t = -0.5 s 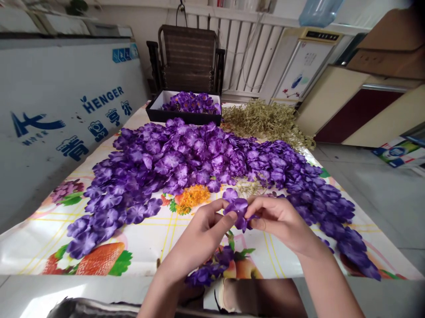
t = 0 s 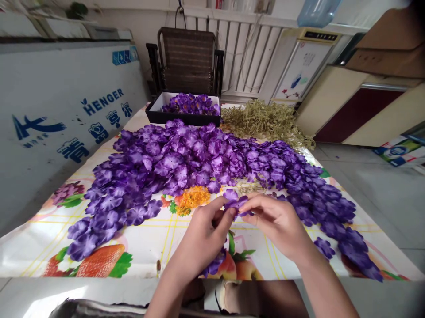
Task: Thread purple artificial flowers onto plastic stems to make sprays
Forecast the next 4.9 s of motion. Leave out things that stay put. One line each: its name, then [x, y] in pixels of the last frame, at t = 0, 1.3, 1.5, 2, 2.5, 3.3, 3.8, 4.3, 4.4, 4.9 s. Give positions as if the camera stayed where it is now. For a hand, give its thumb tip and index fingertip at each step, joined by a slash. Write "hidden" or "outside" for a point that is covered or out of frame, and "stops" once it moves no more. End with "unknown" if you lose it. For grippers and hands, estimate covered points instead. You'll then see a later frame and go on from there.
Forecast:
purple flower spray on plastic stem: [214, 262] [235, 247] [240, 258] [240, 244] [231, 280] [231, 262] [230, 235] [239, 227] [239, 225] [235, 223]
purple flower with orange center: [236, 206] [264, 228] [260, 237] [255, 242] [254, 246] [237, 223] [248, 198] [248, 198] [246, 200] [237, 191]
left hand: [238, 208]/[236, 222] [237, 213]/[241, 225] [244, 223]/[245, 232] [245, 233]/[246, 241] [247, 240]/[233, 256] [246, 226]/[230, 241] [230, 209]/[236, 212] [227, 208]/[234, 213] [225, 208]/[232, 213] [223, 201]/[220, 213]
right hand: [240, 215]/[238, 215] [255, 223]/[267, 224] [255, 229]/[263, 242] [255, 234]/[258, 251] [246, 243]/[248, 245] [239, 222]/[245, 229] [250, 200]/[252, 206] [260, 195]/[259, 190] [261, 196]/[259, 188] [263, 199]/[257, 187]

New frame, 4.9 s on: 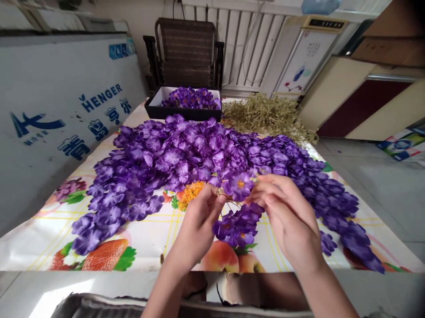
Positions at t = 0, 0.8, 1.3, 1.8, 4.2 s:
purple flower spray on plastic stem: [238, 217] [239, 228] [211, 226] [162, 207] [208, 237]
left hand: [226, 196]/[223, 207] [223, 196]/[229, 199] [202, 186]/[197, 180] [153, 186]/[156, 178] [220, 200]/[218, 202]
right hand: [266, 193]/[260, 181] [237, 204]/[239, 205] [218, 220]/[223, 219] [233, 194]/[226, 193] [248, 200]/[246, 201]

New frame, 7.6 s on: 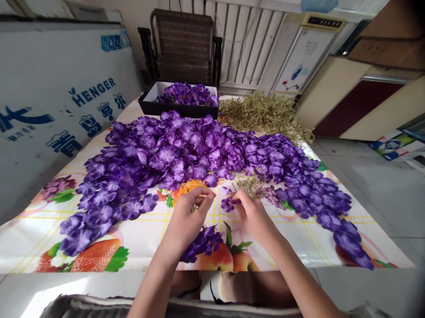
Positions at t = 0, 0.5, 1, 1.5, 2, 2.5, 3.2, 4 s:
purple flower spray on plastic stem: [203, 242] [205, 246] [210, 247] [210, 249] [212, 247] [208, 251] [209, 269] [220, 244]
large purple petal layer: [230, 194] [223, 220] [227, 206] [230, 207] [229, 212] [240, 220] [242, 240] [237, 203]
left hand: [215, 193]/[215, 200] [221, 200]/[216, 213] [225, 206]/[227, 213] [227, 207]/[230, 215] [223, 214]/[225, 225] [223, 208]/[231, 211] [238, 233]/[239, 242] [229, 206]/[230, 215]
right hand: [240, 203]/[231, 203] [233, 218]/[226, 230] [227, 213]/[234, 214] [231, 211]/[234, 201] [235, 215]/[238, 220] [237, 219]/[243, 224] [243, 242]/[247, 241] [232, 209]/[229, 194]

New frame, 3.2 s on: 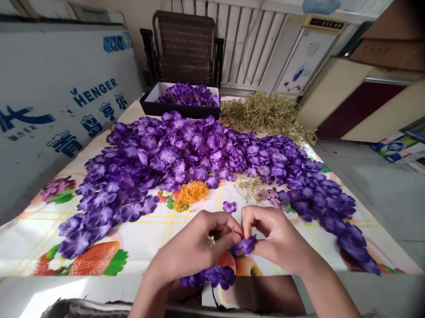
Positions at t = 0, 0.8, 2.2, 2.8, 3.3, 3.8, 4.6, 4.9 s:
purple flower spray on plastic stem: [211, 275] [223, 248] [232, 245] [233, 257] [239, 261] [237, 258] [241, 255] [245, 250]
large purple petal layer: [246, 245] [241, 206] [248, 212] [252, 219] [259, 219] [248, 220] [258, 228] [256, 219]
left hand: [241, 236]/[242, 247] [232, 208]/[232, 218] [241, 214]/[241, 224] [244, 222]/[242, 235] [248, 226]/[246, 236] [243, 225]/[243, 239] [250, 217]/[253, 225] [252, 216]/[249, 229]
right hand: [246, 246]/[250, 245] [234, 212]/[231, 196] [248, 219]/[259, 229] [246, 226]/[262, 238] [257, 223]/[269, 234] [248, 226]/[267, 243] [255, 223]/[253, 225] [256, 216]/[256, 221]

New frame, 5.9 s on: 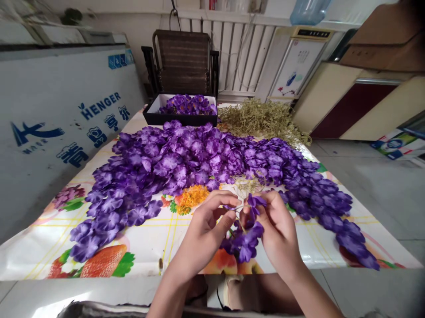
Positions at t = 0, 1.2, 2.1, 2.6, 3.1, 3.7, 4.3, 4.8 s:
purple flower spray on plastic stem: [244, 237] [225, 219] [250, 217] [258, 211] [257, 202] [263, 211] [250, 217] [202, 204]
large purple petal layer: [255, 204] [241, 199] hidden hidden hidden hidden hidden hidden
right hand: [255, 203]/[253, 205] [252, 211]/[248, 192] [257, 216]/[253, 206] [261, 211]/[260, 198] [266, 201]/[271, 195] [271, 202]/[275, 198] [260, 207]/[261, 198] [243, 197]/[234, 198]

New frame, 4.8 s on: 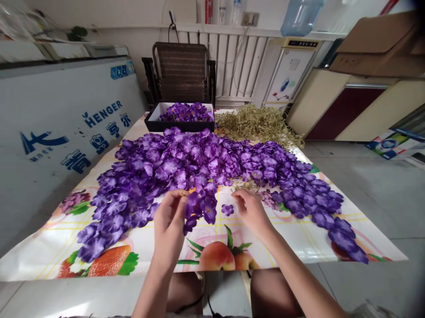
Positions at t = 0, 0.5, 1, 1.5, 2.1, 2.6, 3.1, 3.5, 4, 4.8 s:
purple flower spray on plastic stem: [201, 204] [182, 196] [205, 213] [213, 231] [229, 248] [236, 239] [241, 239] [240, 240] [234, 241] [235, 237]
small purple petal layer: [228, 209] [228, 209] [228, 209] [229, 205] [236, 209] [244, 207] [249, 208] [246, 207] [247, 209] [242, 200]
orange plastic stamen: hidden hidden hidden hidden [258, 206] [257, 192] [260, 196] [257, 197] stops
left hand: [188, 198]/[188, 197] [172, 195]/[172, 191] [200, 199]/[202, 201] [212, 196]/[214, 206] [237, 207]/[231, 223] [245, 207]/[237, 223] [250, 209]/[247, 211] [248, 200]/[247, 217] [247, 203]/[244, 213] [245, 202]/[243, 210]
right hand: [240, 198]/[231, 199] [211, 191]/[211, 186] [230, 201]/[222, 202] [236, 199]/[233, 201] [256, 204]/[252, 204] [258, 195]/[257, 193] [260, 196]/[260, 197] [257, 197]/[259, 198] [256, 196]/[257, 198] [255, 199]/[255, 195]

